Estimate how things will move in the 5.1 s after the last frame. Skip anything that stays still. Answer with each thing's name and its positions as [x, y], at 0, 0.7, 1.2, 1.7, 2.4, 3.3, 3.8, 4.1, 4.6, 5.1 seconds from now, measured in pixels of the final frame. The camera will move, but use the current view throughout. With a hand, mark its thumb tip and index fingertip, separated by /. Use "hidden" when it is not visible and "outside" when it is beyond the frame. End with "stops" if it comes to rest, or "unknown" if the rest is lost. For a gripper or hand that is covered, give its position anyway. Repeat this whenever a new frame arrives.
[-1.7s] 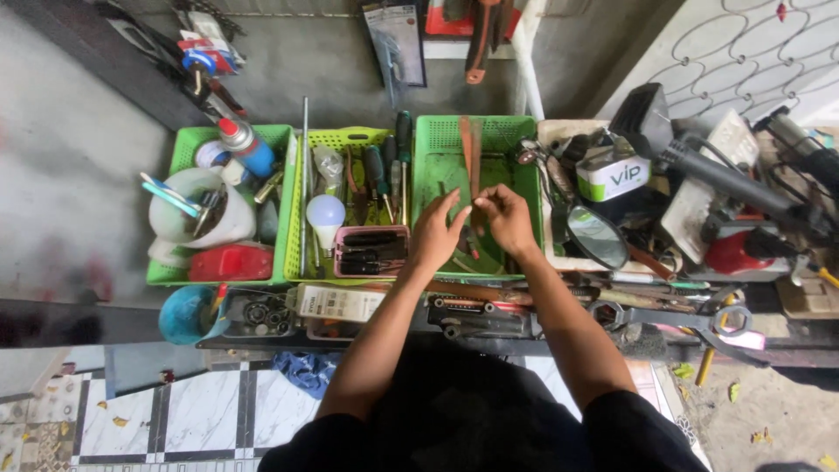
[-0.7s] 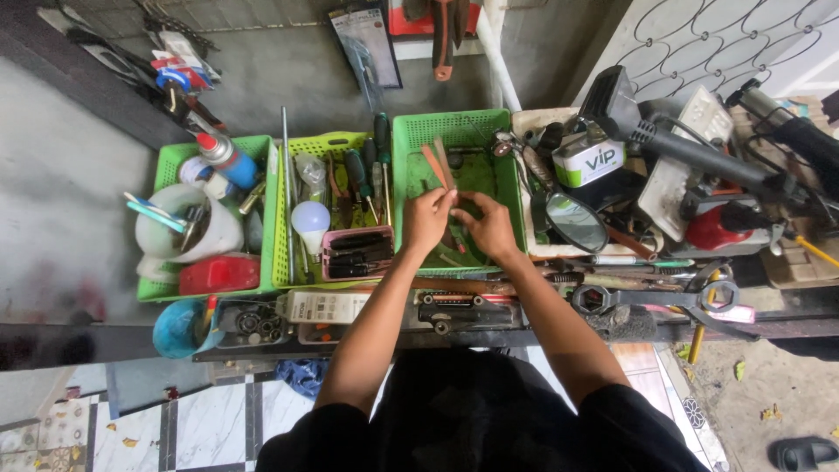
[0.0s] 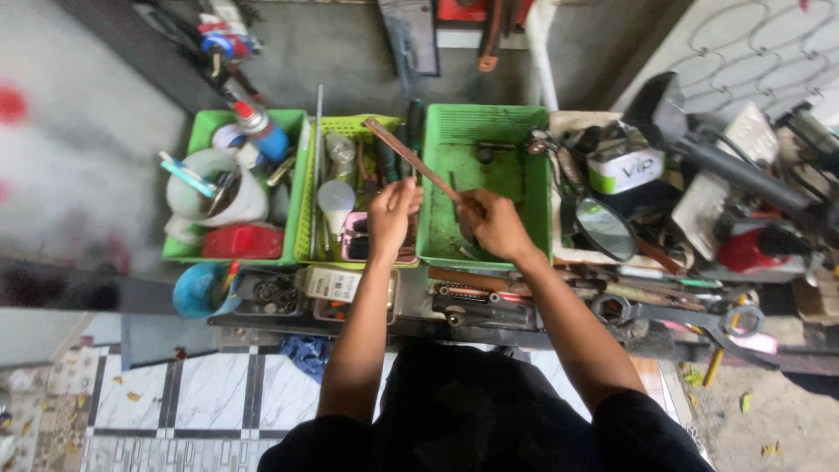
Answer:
long rusty saw blades: [417, 163] [380, 199] [377, 192] [379, 204] stops
reddish sanding disc: [465, 227] [465, 227] [465, 227] hidden hidden hidden [495, 221] [502, 228] [503, 236] [494, 259]
small pink and metal connector: [487, 244] [487, 244] [487, 244] hidden hidden [512, 229] [523, 230] [523, 238] [521, 247] [536, 257]
left hand: [409, 184]/[415, 181] [378, 218]/[377, 219] [392, 208]/[387, 198] [477, 226]/[482, 213] [488, 224]/[496, 221] [477, 215]/[490, 215] [498, 223]/[497, 219] [505, 236]/[504, 233] [516, 250]/[515, 240] [498, 257]/[502, 250]
right hand: [461, 209]/[462, 199] [382, 229]/[378, 221] [390, 228]/[389, 215] [489, 230]/[503, 224] [495, 240]/[506, 238] [510, 239]/[521, 236] [519, 239]/[526, 233] [519, 248]/[521, 241] [525, 259]/[533, 246] [539, 266]/[541, 253]

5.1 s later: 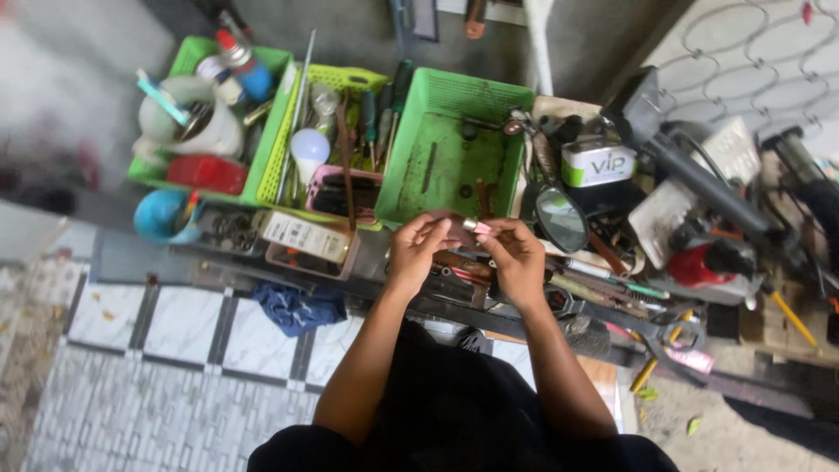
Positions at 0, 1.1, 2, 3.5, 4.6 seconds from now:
reddish sanding disc: [443, 226] [197, 204] [154, 129] hidden hidden
small pink and metal connector: [477, 227] [212, 159] [161, 132] [189, 135] [189, 135]
left hand: [444, 223]/[451, 217] [195, 203]/[197, 199] [154, 135]/[136, 121] [407, 194]/[408, 182] [431, 203]/[431, 200]
right hand: [482, 238]/[486, 226] [223, 160]/[228, 154] [159, 131]/[163, 130] [424, 201]/[437, 183] [485, 198]/[489, 199]

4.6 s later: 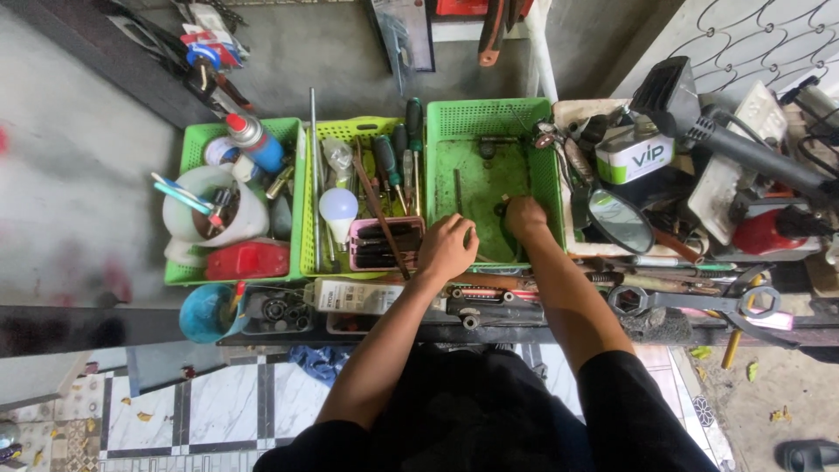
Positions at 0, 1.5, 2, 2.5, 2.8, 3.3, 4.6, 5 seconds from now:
small metal hex keys: hidden [487, 202] [490, 199] [496, 208] [498, 213] [496, 204] [297, 227] [214, 217]
left hand: [472, 230]/[470, 227] [488, 224]/[485, 219] [480, 222]/[482, 217] [483, 229]/[482, 228] [498, 242]/[485, 228] [472, 225]/[476, 220] [277, 244]/[273, 234] [194, 231]/[189, 223]
right hand: [509, 209]/[511, 209] [506, 207]/[500, 207] [516, 207]/[522, 200] [500, 209]/[495, 208] [503, 208]/[502, 213] [514, 189]/[508, 194] [315, 216]/[317, 220] [230, 210]/[228, 201]

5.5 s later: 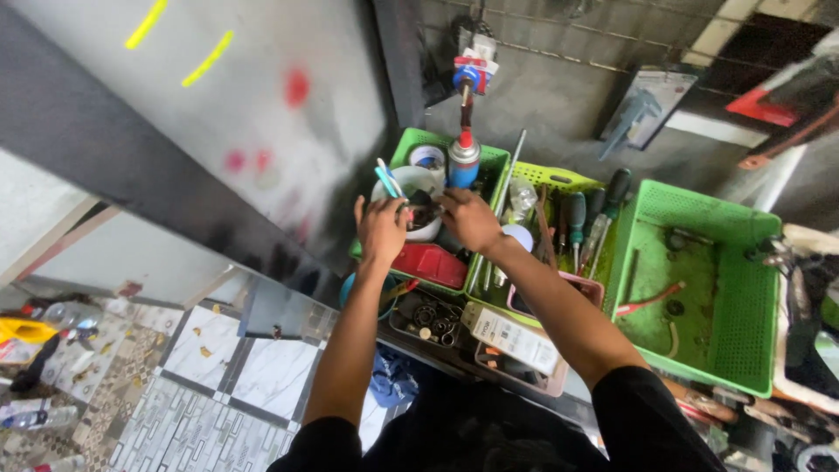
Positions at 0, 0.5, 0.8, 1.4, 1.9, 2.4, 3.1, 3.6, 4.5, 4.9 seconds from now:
curved white tube: [673, 342] [673, 342] hidden hidden hidden [698, 343] [682, 324] [669, 296] [642, 294] [638, 298]
left hand: [407, 210]/[404, 201] [515, 236]/[514, 220] [616, 283]/[620, 268] [636, 331]/[636, 330] [655, 306]/[650, 314] [661, 314]/[660, 307] [661, 310]/[659, 311] [656, 299]/[657, 279] [643, 284]/[652, 284] [640, 279]/[642, 283]
right hand: [441, 215]/[437, 197] [522, 262]/[525, 235] [635, 294]/[646, 277] [647, 356]/[653, 356] [688, 341]/[704, 337] [709, 337]/[729, 337] [690, 308]/[689, 301] [671, 313]/[668, 303] [634, 314]/[635, 308] [654, 293]/[653, 294]

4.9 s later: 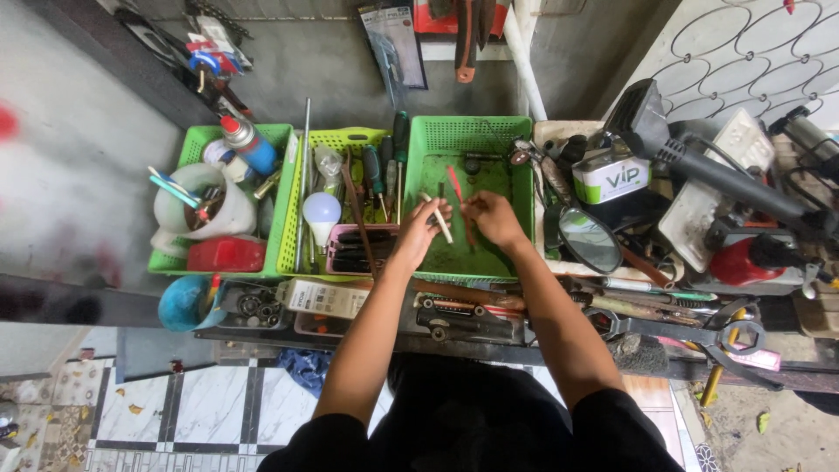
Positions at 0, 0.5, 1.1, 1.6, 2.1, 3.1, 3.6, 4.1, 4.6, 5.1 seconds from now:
red tube piece: [460, 203] [435, 196] [422, 188] [434, 193] [437, 187] [439, 192] [434, 197] [427, 202] [425, 206] [433, 200]
curved white tube: [438, 218] [439, 212] [423, 201] [433, 203] [439, 203] [436, 201] [430, 207] [425, 211] [422, 216] [432, 213]
thin dark metal rod: [442, 191] hidden hidden [456, 178] [448, 204] hidden hidden hidden hidden hidden
ribbed metal cylinder: [484, 156] [484, 156] [484, 156] [484, 156] [484, 156] hidden hidden hidden hidden [454, 184]
left hand: [437, 200]/[447, 201] [433, 185]/[445, 193] [426, 186]/[433, 185] [433, 188]/[441, 180] [447, 182]/[453, 185] [443, 182]/[451, 182] [437, 187]/[444, 188] [431, 191]/[438, 194] [429, 195]/[435, 196] [430, 189]/[442, 190]
right hand: [463, 207]/[465, 208] [442, 195]/[441, 195] [445, 229]/[459, 222] [463, 207]/[466, 213] [453, 220]/[453, 219] [472, 185]/[488, 153] [468, 193]/[480, 158] [460, 219]/[476, 197] [476, 217]/[483, 215] [455, 204]/[458, 199]

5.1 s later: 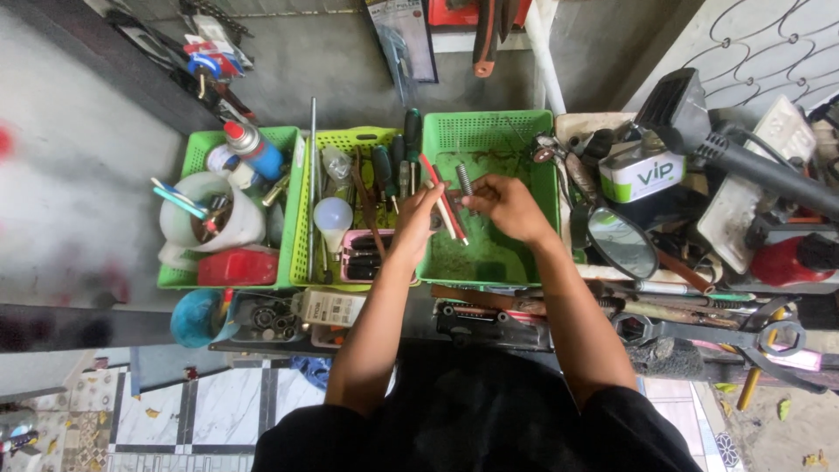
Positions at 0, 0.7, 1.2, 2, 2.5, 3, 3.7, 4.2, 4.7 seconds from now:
red tube piece: [443, 198] [428, 195] [426, 198] [443, 201] [432, 200] [428, 203] [438, 203] [448, 203] [447, 209]
curved white tube: [442, 211] [425, 208] [424, 210] [454, 227] [437, 218] [434, 222] [445, 225] [459, 235] [455, 238]
dark round washer: [435, 220] hidden hidden [443, 227] [427, 221] [423, 226] [435, 229] [451, 235] hidden
ribbed metal cylinder: [464, 181] [437, 214] [435, 217] [440, 215] [442, 214] [440, 219] [459, 220] [459, 223] [459, 227]
black round cap: [483, 163] [483, 163] [483, 163] [451, 204] [434, 195] [430, 200] [447, 204] [449, 207] [452, 209]
thin wire clip: hidden hidden hidden hidden [467, 204] [460, 196] [448, 183] stops
left hand: [439, 186]/[451, 187] [432, 184]/[437, 185] [429, 189]/[436, 183] [442, 190]/[455, 200] [429, 188]/[438, 191] [428, 192]/[435, 194] [443, 199]/[445, 205] [441, 194]/[462, 198] [439, 191]/[457, 198]
right hand: [466, 202]/[469, 195] [458, 201]/[465, 190] [451, 214]/[452, 192] [455, 222]/[448, 175] [470, 197]/[473, 182] [462, 201]/[469, 191] [453, 185]/[450, 176] [457, 222]/[455, 202] [488, 193]/[498, 182]

